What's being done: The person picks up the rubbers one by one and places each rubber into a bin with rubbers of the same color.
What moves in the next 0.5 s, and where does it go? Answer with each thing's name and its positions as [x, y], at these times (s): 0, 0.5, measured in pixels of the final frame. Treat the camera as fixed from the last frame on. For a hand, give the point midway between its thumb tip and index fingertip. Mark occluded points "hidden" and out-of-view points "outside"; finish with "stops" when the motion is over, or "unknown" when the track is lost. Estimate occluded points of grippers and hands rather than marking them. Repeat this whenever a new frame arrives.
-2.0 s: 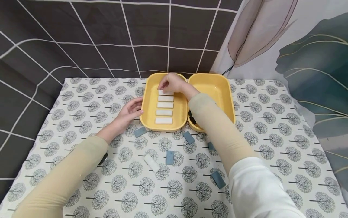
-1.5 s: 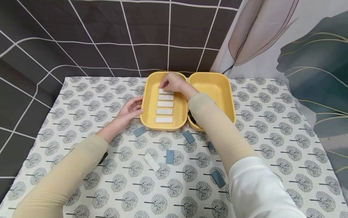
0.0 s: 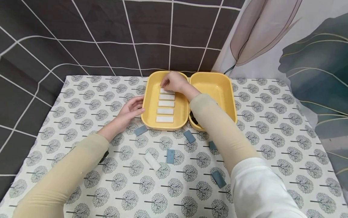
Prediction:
right hand: [165, 86] [163, 79]

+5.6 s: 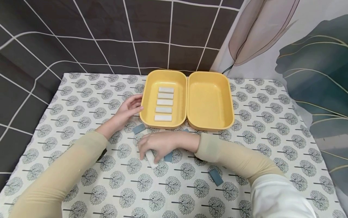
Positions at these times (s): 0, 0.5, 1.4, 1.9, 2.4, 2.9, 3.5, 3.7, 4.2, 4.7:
white rectangular rubber: [151, 158] [152, 158] [154, 157] [150, 154] [147, 146] [147, 136] [151, 125] [153, 121] [159, 111] [165, 100]
right hand: [149, 163] [152, 163] [155, 160] [149, 155] [146, 147] [149, 135] [153, 123] [154, 120] [160, 109] [167, 97]

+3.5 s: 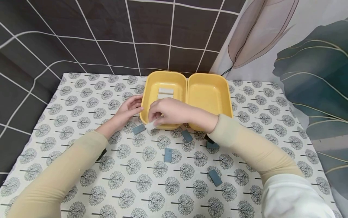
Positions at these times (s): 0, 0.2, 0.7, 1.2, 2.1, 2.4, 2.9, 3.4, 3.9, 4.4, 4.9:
white rectangular rubber: [152, 125] [154, 122] [160, 111] [165, 100] [171, 89] [172, 88] [169, 87] [168, 85] stops
right hand: [154, 124] [155, 120] [161, 110] [168, 98] [173, 87] [173, 86] [171, 84] [171, 82] stops

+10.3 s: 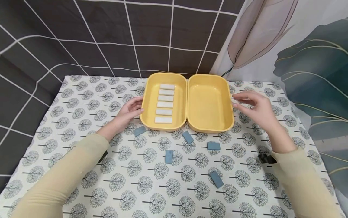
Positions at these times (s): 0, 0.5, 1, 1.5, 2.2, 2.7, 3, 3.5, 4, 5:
left hand: [145, 104] [145, 104] [145, 104] [145, 104] [145, 104] [135, 107] [132, 116] [136, 127] [141, 130] [143, 130]
right hand: [237, 101] [235, 107] [235, 105] [231, 106] stops

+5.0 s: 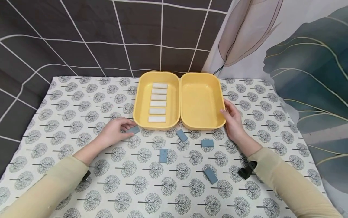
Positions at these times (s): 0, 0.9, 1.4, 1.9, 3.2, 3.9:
blue rectangular rubber: [133, 131] [134, 138] [148, 141] [167, 134] [199, 110] [202, 117]
left hand: [137, 130] [135, 137] [151, 141] [170, 133] [203, 109] [207, 115]

